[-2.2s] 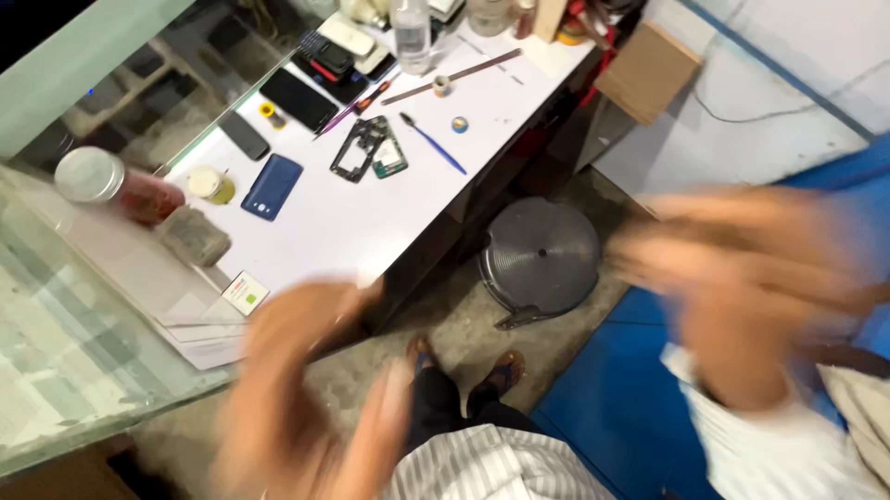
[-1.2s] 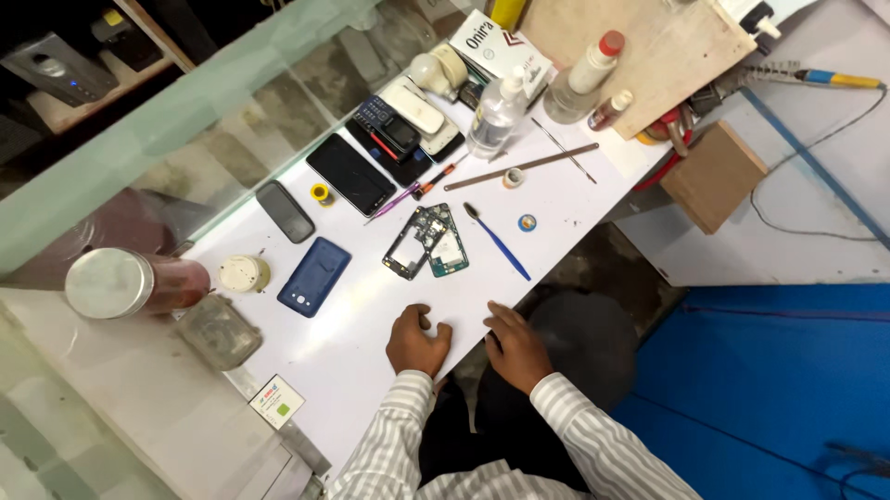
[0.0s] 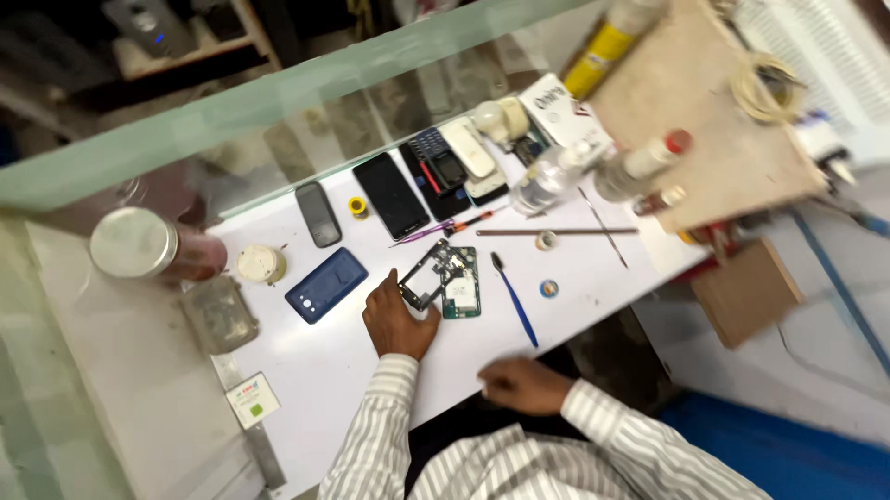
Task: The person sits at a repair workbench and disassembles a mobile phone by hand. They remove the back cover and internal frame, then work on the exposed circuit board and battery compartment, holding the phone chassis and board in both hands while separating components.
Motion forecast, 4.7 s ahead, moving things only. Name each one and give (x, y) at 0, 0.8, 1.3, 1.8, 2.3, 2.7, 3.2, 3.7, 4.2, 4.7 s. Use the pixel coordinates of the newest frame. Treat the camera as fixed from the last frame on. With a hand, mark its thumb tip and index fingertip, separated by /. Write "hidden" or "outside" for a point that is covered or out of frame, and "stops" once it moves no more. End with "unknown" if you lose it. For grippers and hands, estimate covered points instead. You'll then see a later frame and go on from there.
phone body with green circuit board: (460, 283) (460, 283) (460, 283) (460, 283) (461, 295) (457, 294) (454, 293) (452, 334) (477, 352) (477, 352)
black plastic phone midframe: (430, 274) (433, 289) (429, 284) (434, 295) (454, 291) (451, 293) (447, 292) (446, 334) (476, 351) (476, 351)
left hand: (434, 304)/(393, 266) (461, 334)/(406, 292) (454, 332)/(399, 286) (444, 327)/(406, 293) (469, 329)/(426, 288) (459, 330)/(417, 286) (455, 326)/(414, 283) (475, 360)/(424, 323) (438, 360)/(417, 322) (446, 366)/(424, 323)
right hand: (484, 391)/(481, 379) (419, 326)/(424, 316) (435, 345)/(439, 334) (491, 402)/(484, 388) (518, 344)/(516, 338) (525, 332)/(529, 326) (521, 335)/(526, 323) (516, 333)/(528, 314) (524, 342)/(529, 326) (526, 342)/(530, 328)

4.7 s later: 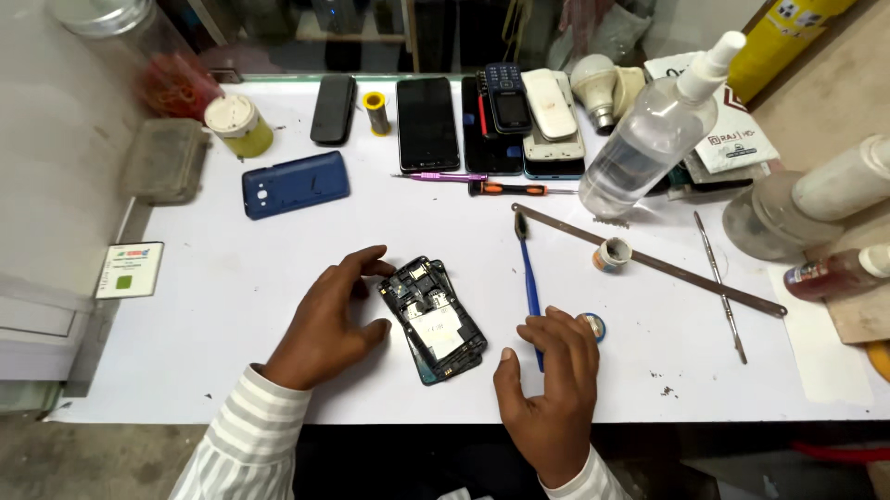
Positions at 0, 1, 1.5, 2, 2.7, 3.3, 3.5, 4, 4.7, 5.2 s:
phone body with green circuit board: (435, 324) (435, 324) (435, 324) (435, 324) (370, 338) (381, 312) (418, 302) (473, 316) (489, 293) (460, 308)
black plastic phone midframe: (432, 315) (432, 315) (424, 318) (428, 332) (434, 298) (424, 278) (424, 278) (396, 291) (396, 325) (397, 336)
blue toothbrush: (530, 285) (530, 285) (530, 285) (530, 285) (530, 285) (594, 279) (583, 271) stops
left hand: (384, 333)/(383, 253) (383, 313)/(413, 217) (366, 344)/(419, 246) (371, 357)/(428, 256) (319, 370)/(356, 258) (324, 344)/(336, 236) (369, 330)/(385, 233) (399, 332)/(417, 219) (359, 349)/(390, 249) (357, 363)/(390, 259)
right hand: (512, 354)/(526, 330) (436, 378)/(485, 312) (448, 386)/(471, 307) (468, 405)/(493, 318) (464, 371)/(493, 299) (600, 307)/(614, 303) (561, 323)/(587, 286) (482, 366)/(511, 285) (499, 344)/(526, 279) (489, 361)/(492, 290)

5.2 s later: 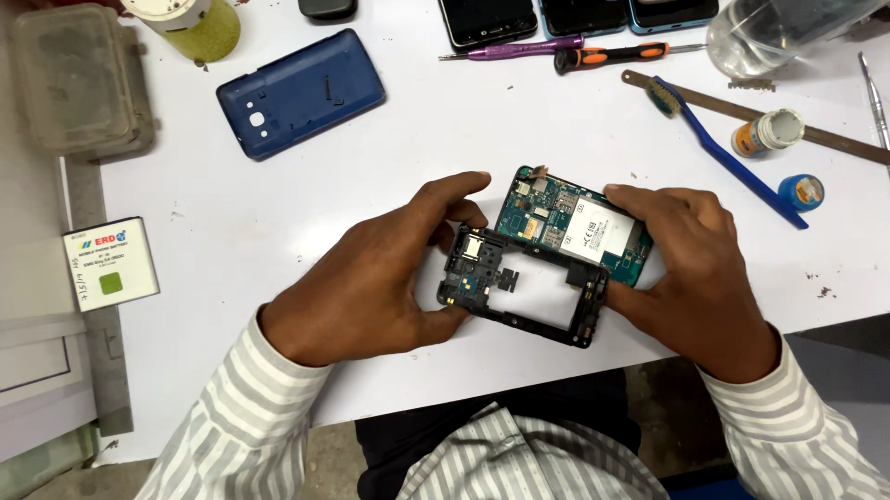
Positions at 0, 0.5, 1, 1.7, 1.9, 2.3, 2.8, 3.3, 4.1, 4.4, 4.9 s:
phone body with green circuit board: (573, 226) (572, 220) (568, 231) (574, 219) (498, 255) (426, 267) (415, 276) (423, 285) (428, 286) (454, 310) (499, 337)
black plastic phone midframe: (523, 286) (540, 289) (483, 300) (501, 291) (501, 291) (501, 291) (519, 294) (596, 212) (566, 220) (570, 207) (561, 205)
left hand: (464, 323)/(483, 179) (477, 326)/(496, 174) (422, 330)/(441, 203) (464, 276)/(441, 218) (489, 291)/(487, 257) (414, 284)/(425, 258) (403, 297)/(412, 251) (410, 302)/(416, 250) (417, 304)/(422, 253) (441, 318)/(456, 270) (482, 338)/(491, 286)
right hand: (603, 281)/(610, 196) (572, 363)/(600, 255) (589, 293)/(615, 199) (588, 280)/(640, 208) (516, 313)/(567, 234) (547, 288)/(567, 241) (547, 291)/(562, 265) (629, 242)/(662, 232) (581, 273)/(611, 208) (593, 248)/(615, 197) (566, 295)/(543, 258)

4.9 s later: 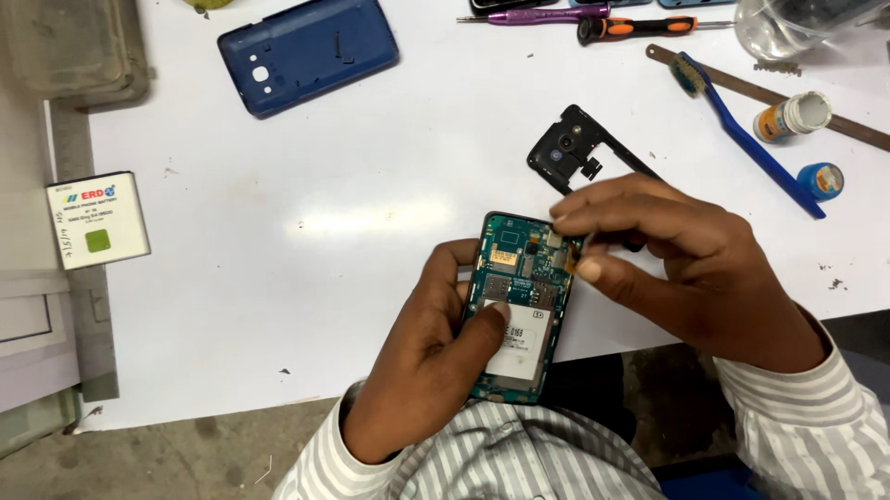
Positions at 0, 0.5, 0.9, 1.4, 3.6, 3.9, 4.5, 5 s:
phone body with green circuit board: (519, 306) (509, 293) (515, 293) (519, 306) (484, 191) (428, 251) (473, 256) (489, 245)
black plastic phone midframe: (587, 157) (587, 157) (587, 157) (587, 157) (587, 157) (587, 157) (643, 157) (663, 164)
left hand: (496, 310)/(506, 258) (498, 327)/(496, 235) (505, 337)/(491, 242) (513, 356)/(488, 262) (474, 216)/(464, 176) (432, 263)/(430, 194) (406, 244)/(467, 205) (401, 233)/(488, 187)
right hand: (587, 268)/(565, 228) (581, 273)/(576, 239) (582, 275)/(593, 224) (576, 293)/(569, 230) (553, 136)/(567, 94) (722, 182)/(765, 115) (626, 216)/(672, 124) (654, 229)/(686, 155)

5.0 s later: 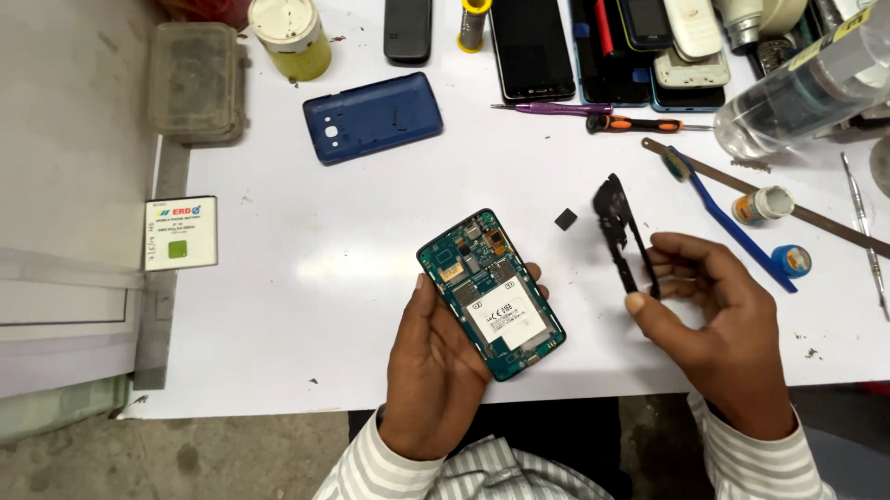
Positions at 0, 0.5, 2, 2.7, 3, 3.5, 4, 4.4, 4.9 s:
phone body with green circuit board: (491, 294) (485, 302) (415, 315) (368, 281) (382, 285) stops
black plastic phone midframe: (626, 243) (649, 262) (566, 278) (517, 304) (517, 304) (573, 298) stops
small black speaker module: (566, 218) (566, 218) hidden (570, 228) (524, 346) (599, 313) (558, 277) (551, 280) (551, 281)
left hand: (420, 278)/(494, 249) (415, 282)/(495, 251) (394, 293)/(409, 266) (364, 277)/(303, 229) (375, 291)/(317, 254) (532, 330)/(530, 216) (563, 333)/(543, 215) (569, 339)/(534, 221) (570, 338)/(534, 224)
right hand: (630, 297)/(658, 239) (721, 283)/(613, 278) (601, 296)/(575, 298) (571, 243)/(580, 217) (535, 372)/(535, 342) (605, 333)/(610, 299) (566, 294)/(569, 262) (561, 302)/(564, 266) (581, 304)/(565, 280)

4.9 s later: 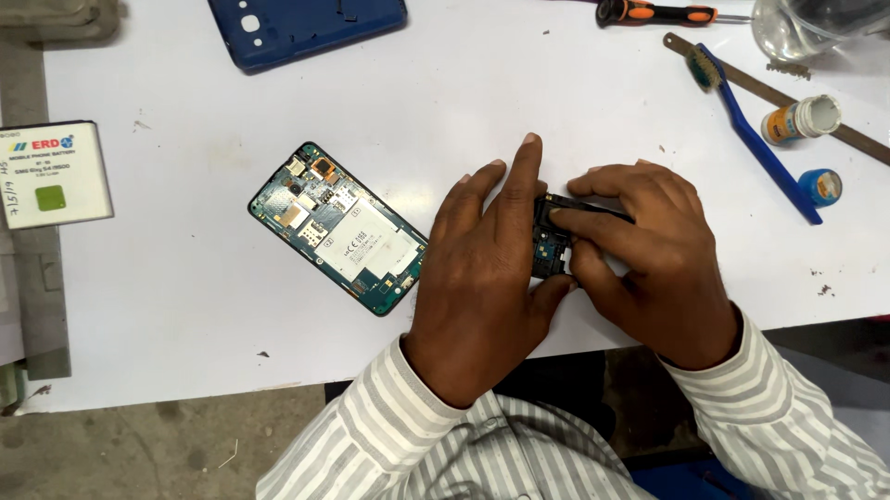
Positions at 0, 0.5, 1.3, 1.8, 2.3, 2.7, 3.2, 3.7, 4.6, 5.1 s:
black plastic phone midframe: (577, 242) (580, 245) (584, 249) (593, 261) (602, 253) (602, 253) (602, 257) (599, 261) (586, 257) (589, 252)
small black speaker module: (548, 215) (549, 212) (548, 213) (546, 209) (608, 215) (580, 261) (586, 215) (557, 216) stops
left hand: (566, 280)/(531, 142) (563, 283)/(532, 140) (564, 283)/(535, 142) (564, 284)/(530, 138) (584, 259)/(555, 165) (575, 276)/(562, 229) (543, 284)/(536, 224) (538, 284)/(539, 225) (541, 284)/(538, 229) (547, 289)/(544, 226)
right hand: (580, 240)/(563, 212) (602, 238)/(569, 201) (595, 237)/(567, 206) (573, 226)/(553, 205) (633, 210)/(613, 184) (601, 276)/(592, 242) (586, 239)/(593, 203) (562, 245)/(564, 197) (597, 237)/(574, 204) (608, 260)/(563, 215)

